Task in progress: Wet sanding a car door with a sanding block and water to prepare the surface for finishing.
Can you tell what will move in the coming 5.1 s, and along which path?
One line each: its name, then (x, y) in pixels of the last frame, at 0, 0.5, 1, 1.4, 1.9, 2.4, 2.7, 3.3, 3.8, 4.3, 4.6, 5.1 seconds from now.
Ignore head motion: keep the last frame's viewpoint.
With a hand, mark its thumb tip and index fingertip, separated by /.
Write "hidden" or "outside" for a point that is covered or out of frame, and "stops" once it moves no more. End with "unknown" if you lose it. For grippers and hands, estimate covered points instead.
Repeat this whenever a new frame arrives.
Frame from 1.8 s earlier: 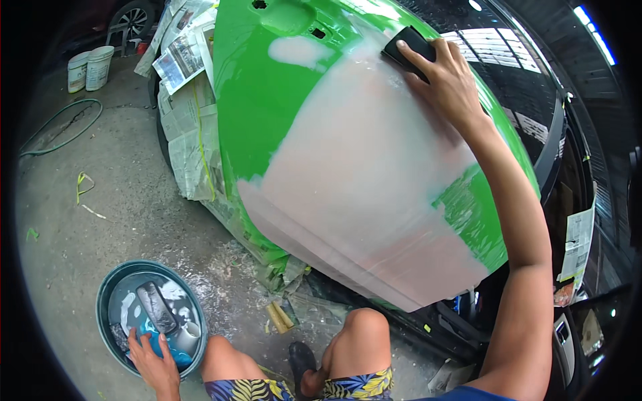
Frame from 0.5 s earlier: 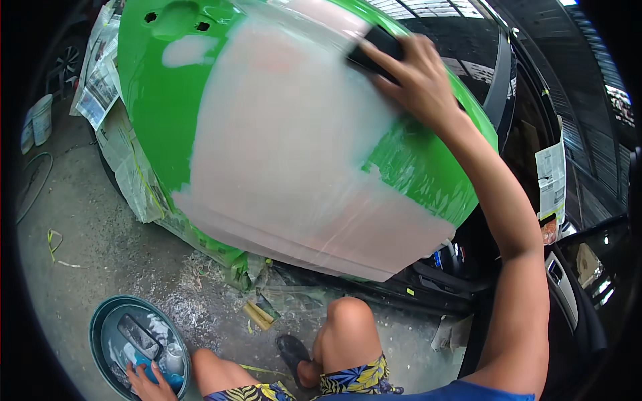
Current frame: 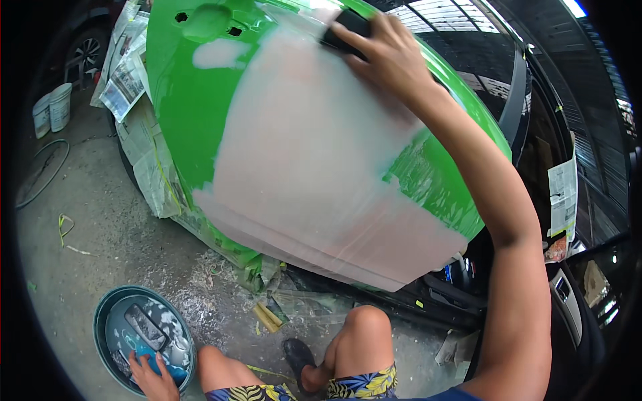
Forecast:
long black and green sanding block: (361, 38) (340, 27) (355, 40) (429, 101) (215, 91) (289, 296) (276, 303) (268, 315) stops
blue cloth: (162, 368) (162, 366) (162, 369) (159, 367) (156, 364) (141, 365) (72, 215) (384, 36) (375, 44) (451, 116) (438, 110) (382, 48)
left hand: (160, 360)/(141, 357) (159, 360)/(139, 355) (156, 361)/(143, 362) (155, 364)/(142, 363) (157, 367)/(140, 353) (126, 354)/(127, 353) (57, 189)/(59, 191) (401, 61)/(380, 30) (374, 56)/(366, 43) (455, 146)/(460, 120) (437, 125)/(443, 111) (396, 67)/(386, 44)
right hand: (352, 54)/(332, 25) (331, 42)/(312, 15) (350, 54)/(327, 23) (415, 106)/(402, 76) (202, 109)/(197, 68) (265, 284)/(265, 253) (252, 289)/(254, 262) (245, 304)/(244, 273) (244, 309)/(242, 277) (237, 309)/(233, 277) (243, 307)/(239, 275) (245, 310)/(241, 279)

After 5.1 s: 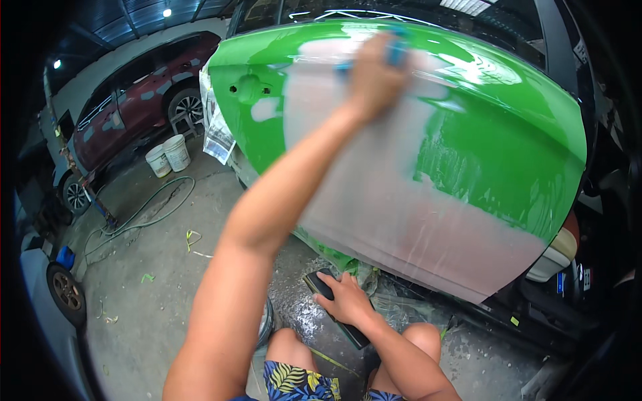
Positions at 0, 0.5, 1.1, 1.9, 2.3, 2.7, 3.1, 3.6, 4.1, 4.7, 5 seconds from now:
long black and green sanding block: (338, 309) (347, 302) (342, 291) (266, 315) (253, 306) (261, 306) (268, 314) (261, 290) (334, 242) (446, 84) (357, 54)
blue cloth: (389, 48) (319, 54) (218, 293) (240, 319) (249, 342) (249, 336) stops
left hand: (410, 59)/(393, 41) (332, 54)/(321, 45) (216, 281)/(214, 284) (251, 330)/(238, 323) (245, 340)/(236, 340) (243, 333)/(237, 335) (241, 328)/(236, 330) (242, 327)/(237, 332) stops
right hand: (317, 297)/(322, 273) (327, 289)/(333, 265) (340, 256)/(316, 264) (251, 296)/(262, 284) (232, 290)/(239, 297) (240, 289)/(247, 297) (247, 297)/(258, 293) (235, 292)/(238, 279) (310, 237)/(311, 208) (440, 95)/(409, 67) (354, 68)/(329, 52)

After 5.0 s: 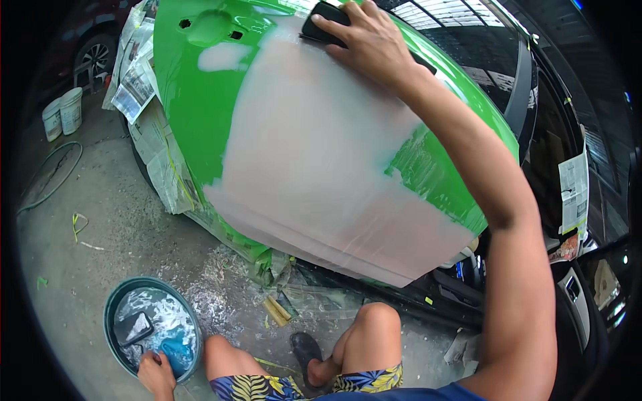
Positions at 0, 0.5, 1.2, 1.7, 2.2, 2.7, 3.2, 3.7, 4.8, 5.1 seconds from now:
long black and green sanding block: (351, 36) (346, 35) (353, 50) (314, 16) (311, 23) (311, 26) (306, 11) (349, 38) (456, 120) (337, 32)
right hand: (338, 48)/(323, 21) (338, 47)/(321, 20) (336, 55)/(316, 30) (304, 25)/(283, 3) (296, 31)/(278, 9) (297, 34)/(277, 12) (300, 21)/outside (333, 47)/(312, 22) (443, 128)/(437, 99) (310, 35)/(294, 10)

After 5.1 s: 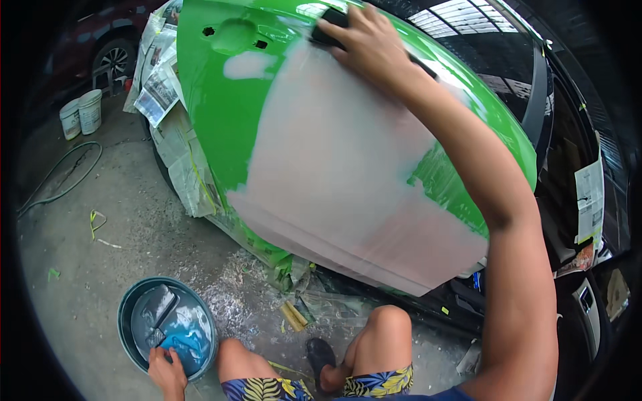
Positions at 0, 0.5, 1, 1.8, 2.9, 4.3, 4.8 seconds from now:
long black and green sanding block: (361, 42) (397, 65) (472, 124) (456, 111) (366, 46) (362, 42) (464, 116)
right hand: (335, 44)/(319, 20) (382, 75)/(367, 45) (462, 133)/(454, 103) (444, 119)/(435, 88) (346, 55)/(328, 28) (333, 49)/(318, 24) (451, 123)/(444, 93)

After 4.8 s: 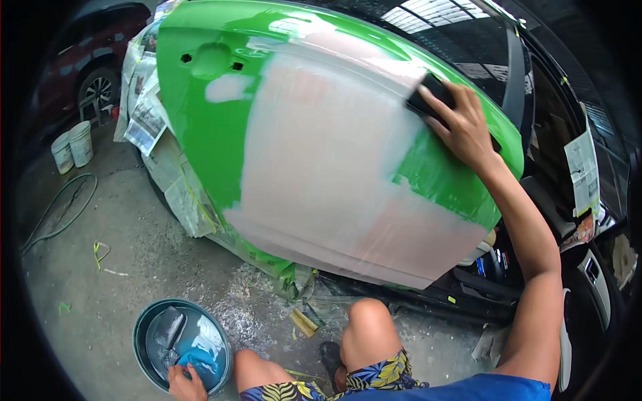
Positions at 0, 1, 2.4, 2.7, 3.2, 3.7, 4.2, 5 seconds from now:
long black and green sanding block: (445, 110) (364, 71) (322, 38) (214, 190) (321, 292) (297, 309) (319, 335) (303, 325)
blue cloth: (198, 361) (198, 361) (198, 361) (196, 356) (188, 364) (271, 15) (477, 134) (471, 120)
left hand: (191, 369)/(183, 368) (187, 371)/(186, 379) (192, 367)/(186, 370) (213, 371)/(184, 358) (169, 351)/(164, 347) outside (478, 153)/(482, 133) (475, 147)/(484, 132)
right hand: (434, 118)/(422, 90) (348, 82)/(328, 53) (298, 48)/(279, 27) (189, 197)/(169, 169) (299, 278)/(301, 252) (274, 298)/(275, 271) (264, 293)/(262, 270) (264, 295)/(262, 270)

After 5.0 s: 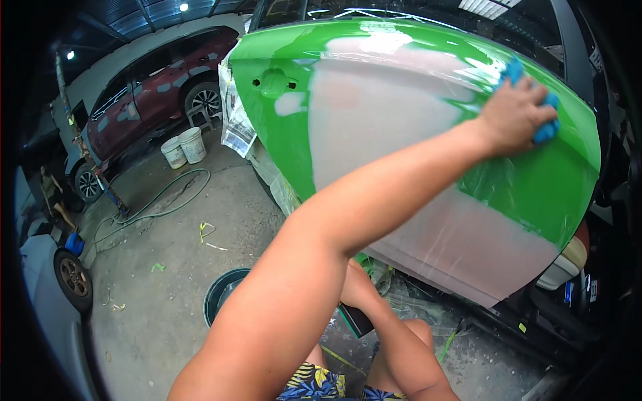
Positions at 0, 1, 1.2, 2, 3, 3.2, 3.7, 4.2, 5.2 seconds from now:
long black and green sanding block: (351, 313) (385, 316) (396, 332) (423, 341) (420, 344) (420, 341) (434, 328) (466, 302) (375, 50)
blue cloth: (532, 102) (229, 315) (246, 327) stops
left hand: (542, 137)/(548, 115) (222, 295)/(220, 294) (258, 316)/(245, 305) (490, 283)/(435, 264) (485, 284)/(432, 265) (482, 286)/(431, 266) (339, 287)/(324, 278) (288, 302)/(275, 292) (295, 304)/(285, 296)
right hand: (322, 277)/(329, 257) (375, 289)/(368, 292) (382, 309)/(379, 310) (402, 342)/(390, 332) (401, 339)/(389, 326) (403, 335)/(390, 321) (417, 321)/(409, 310) (456, 286)/(460, 254) (361, 65)/(345, 41)

